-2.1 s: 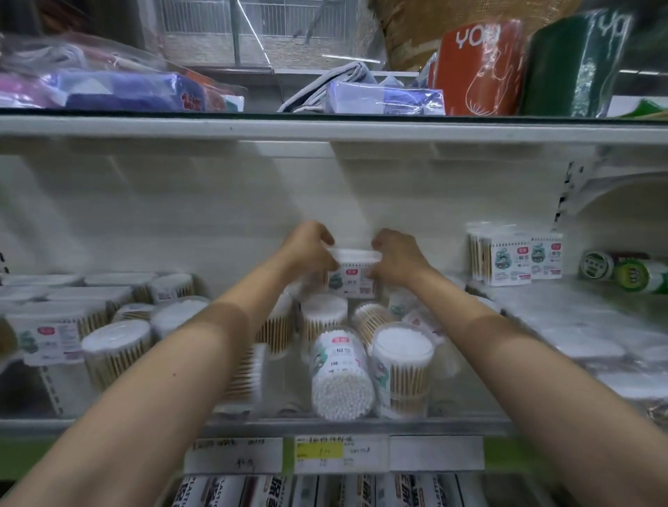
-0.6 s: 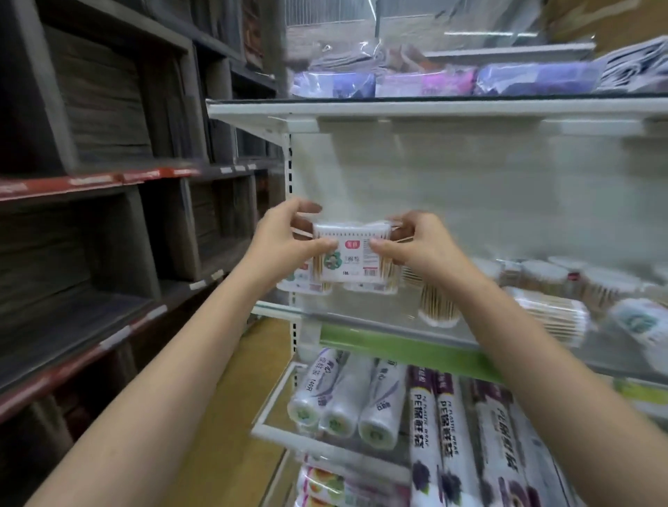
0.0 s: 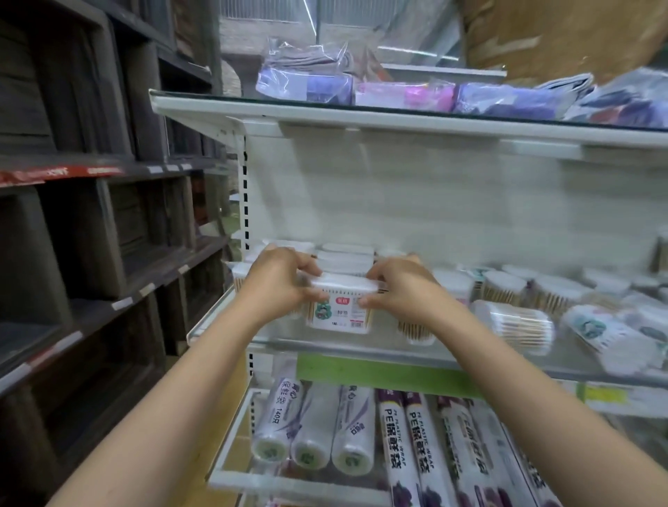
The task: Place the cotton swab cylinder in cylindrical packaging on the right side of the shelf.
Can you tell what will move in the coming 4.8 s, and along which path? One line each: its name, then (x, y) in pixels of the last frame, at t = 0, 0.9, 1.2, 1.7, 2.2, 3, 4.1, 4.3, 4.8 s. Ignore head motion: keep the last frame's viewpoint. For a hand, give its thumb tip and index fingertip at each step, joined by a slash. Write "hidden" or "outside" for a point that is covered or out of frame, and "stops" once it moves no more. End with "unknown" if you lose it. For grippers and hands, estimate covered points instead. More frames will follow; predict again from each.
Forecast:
rectangular cotton swab pack: (340, 303) (323, 296) stops
cotton swab cylinder with green cartoon label: hidden hidden hidden outside (648, 287) outside outside outside (650, 261)
left hand: (333, 295)/(323, 272) (415, 288)/(410, 272) (488, 300)/(493, 295) (642, 253)/(663, 251) (642, 257)/(628, 252) (666, 259)/(617, 242) outside/(656, 226) outside/(645, 237) (633, 249)/(621, 248)
right hand: (352, 297)/(364, 285) (421, 297)/(427, 269) (500, 309)/(508, 308) (667, 258)/outside (631, 270)/(625, 253) outside outside outside (650, 255)/(661, 249)

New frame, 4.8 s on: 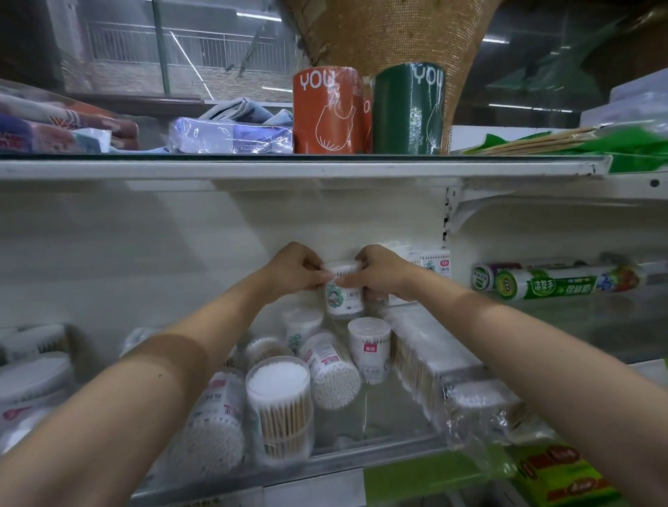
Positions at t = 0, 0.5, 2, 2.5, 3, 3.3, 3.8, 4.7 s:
cotton swab cylinder with green cartoon label: (343, 290) (339, 316) (339, 326) (332, 319) (328, 323) (299, 346) stops
cotton swab cylinder with green cartoon label: (267, 353) (267, 353) (267, 353) (267, 353) (267, 353) (267, 353) (247, 365) (236, 303)
left hand: (330, 277)/(326, 277) (333, 305)/(318, 310) (308, 312)/(283, 278) (310, 314)/(290, 288) (317, 311)/(292, 287) (266, 330)/(246, 332) (207, 359)/(216, 354) (246, 283)/(237, 284)
right hand: (334, 284)/(349, 275) (335, 319)/(353, 303) (306, 306)/(313, 290) (335, 306)/(340, 291) (331, 304)/(345, 288) (299, 319)/(304, 310) (227, 374)/(260, 358) (249, 286)/(264, 288)

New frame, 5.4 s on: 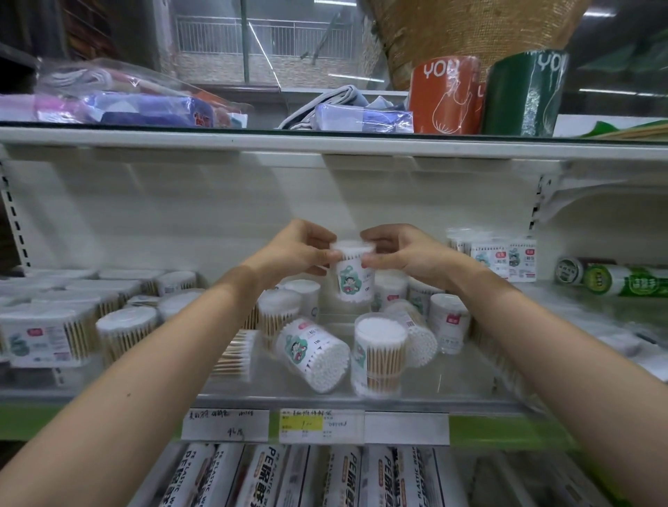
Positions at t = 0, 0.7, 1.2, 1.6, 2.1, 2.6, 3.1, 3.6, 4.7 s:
cotton swab cylinder with green cartoon label: (353, 272) (344, 293) (343, 299) (344, 297) (336, 290) stops
left hand: (341, 256)/(335, 241) (339, 283)/(322, 279) (339, 291)/(320, 282) (341, 287)/(323, 285) (295, 271)/(287, 275) (241, 268)/(255, 267) (170, 260)/(184, 256) (228, 279)/(219, 289) (270, 280)/(281, 281)
right hand: (361, 261)/(360, 239) (342, 286)/(346, 249) (341, 293)/(348, 271) (343, 294)/(348, 273) (318, 280)/(316, 256) (297, 306)/(294, 277) (281, 269)/(272, 263) (275, 287)/(281, 285) (272, 297)/(287, 290)

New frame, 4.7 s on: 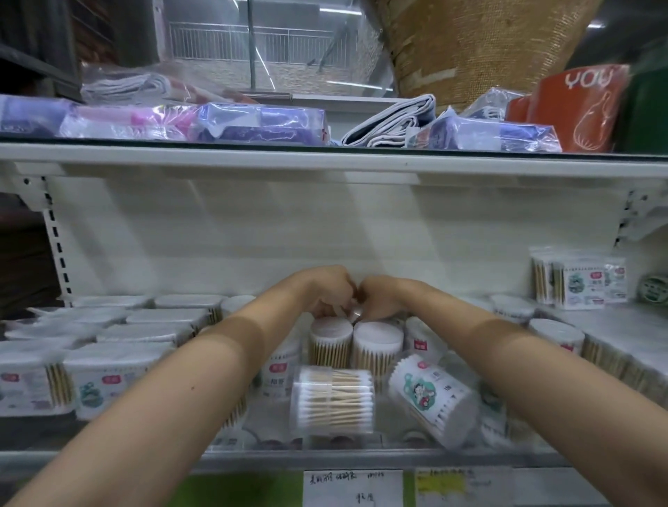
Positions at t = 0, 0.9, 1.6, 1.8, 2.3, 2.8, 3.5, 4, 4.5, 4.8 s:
cotton swab cylinder with green cartoon label: (352, 310) (390, 301) (393, 312) (395, 310) (399, 310) (394, 311) (387, 313) stops
small cotton swab cylinder with white and red label: (331, 343) (331, 343) (331, 343) (331, 343) (331, 343) (331, 343) (329, 307) (320, 276) (325, 275) (321, 283)
left hand: (349, 306)/(355, 306) (375, 280)/(369, 285) (376, 303)/(372, 304) (393, 304)/(378, 302) (399, 309)/(378, 303) (324, 323)/(314, 302) (312, 301)/(309, 278) (332, 276)/(313, 260) (310, 263)/(315, 261) (311, 263)/(316, 255)
right hand: (349, 324)/(359, 314) (376, 286)/(410, 283) (381, 304)/(407, 296) (408, 304)/(418, 284) (414, 310)/(430, 289) (357, 353)/(361, 312) (333, 306)/(332, 278) (323, 256)/(328, 266) (325, 261)/(324, 235) (332, 278)/(321, 250)

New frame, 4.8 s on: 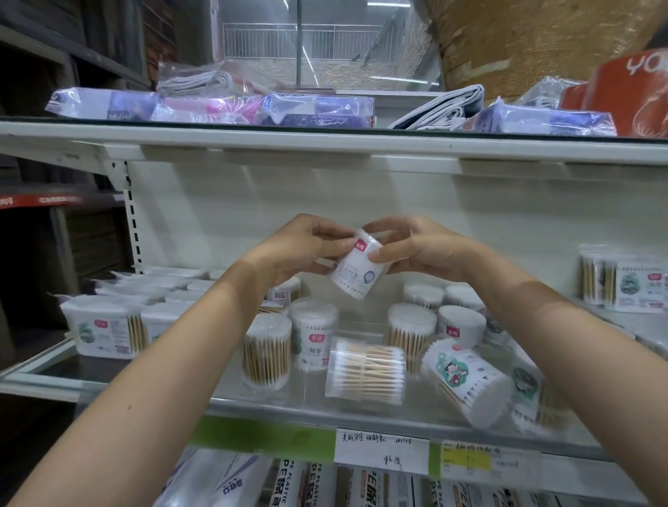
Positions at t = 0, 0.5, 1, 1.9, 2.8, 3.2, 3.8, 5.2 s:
small cotton swab cylinder with white and red label: (360, 264) (364, 275) (351, 294) (360, 303) stops
clear cotton swab cylinder with cartoon label: (411, 333) (411, 333) (411, 333) (411, 334) (385, 275) (392, 298) (425, 293) (383, 305)
left hand: (352, 245)/(357, 239) (353, 268)/(355, 245) (342, 289)/(337, 287) (380, 288)/(376, 267) (365, 272)/(364, 285) (391, 275)/(396, 287) (401, 290)/(400, 271) (372, 302)/(370, 292)
right hand: (370, 260)/(361, 234) (365, 268)/(361, 233) (358, 293)/(353, 254) (394, 301)/(395, 279) (386, 299)/(409, 244) (383, 354)/(413, 295) (432, 306)/(430, 260) (385, 301)/(404, 294)

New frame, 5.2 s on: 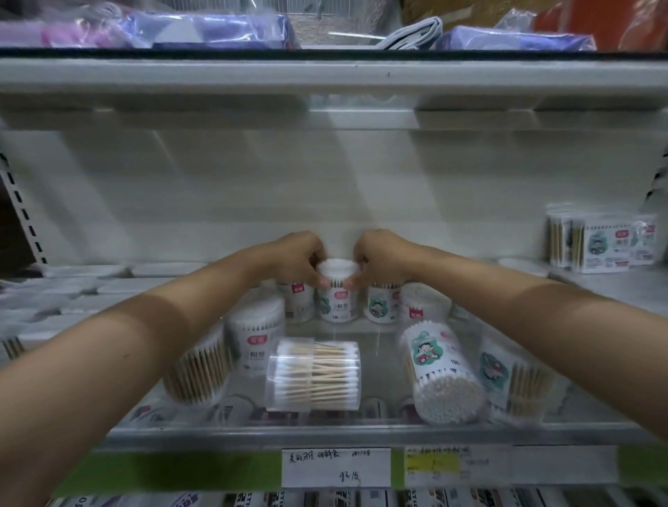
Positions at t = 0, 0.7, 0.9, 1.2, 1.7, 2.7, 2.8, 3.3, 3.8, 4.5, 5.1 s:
cotton swab cylinder with green cartoon label: (440, 371) (440, 371) (440, 371) (438, 369) (428, 367) (404, 369) (403, 366) (369, 337) (354, 323) (362, 354) (362, 354)
clear cotton swab cylinder with cartoon label: (516, 376) (516, 376) (516, 376) (516, 376) (516, 376) (516, 376) (523, 381) (519, 375) (484, 368) (431, 316) (416, 269)
left hand: (328, 286)/(326, 274) (356, 279)/(347, 251) (401, 347)/(395, 306) (429, 376)/(392, 336) (439, 389)/(399, 348) (419, 335)/(388, 294) (427, 342)/(379, 315) (375, 317)/(356, 277) (365, 300)/(337, 263) (419, 309)/(388, 272) (383, 238)/(384, 254)
right hand: (342, 284)/(363, 274) (384, 281)/(388, 262) (411, 360)/(393, 302) (427, 373)/(422, 308) (422, 375)/(412, 310) (459, 332)/(459, 298) (480, 348)/(474, 306) (484, 354)/(475, 308) (457, 346)/(443, 297) (446, 293)/(440, 265) (456, 312)/(442, 258)

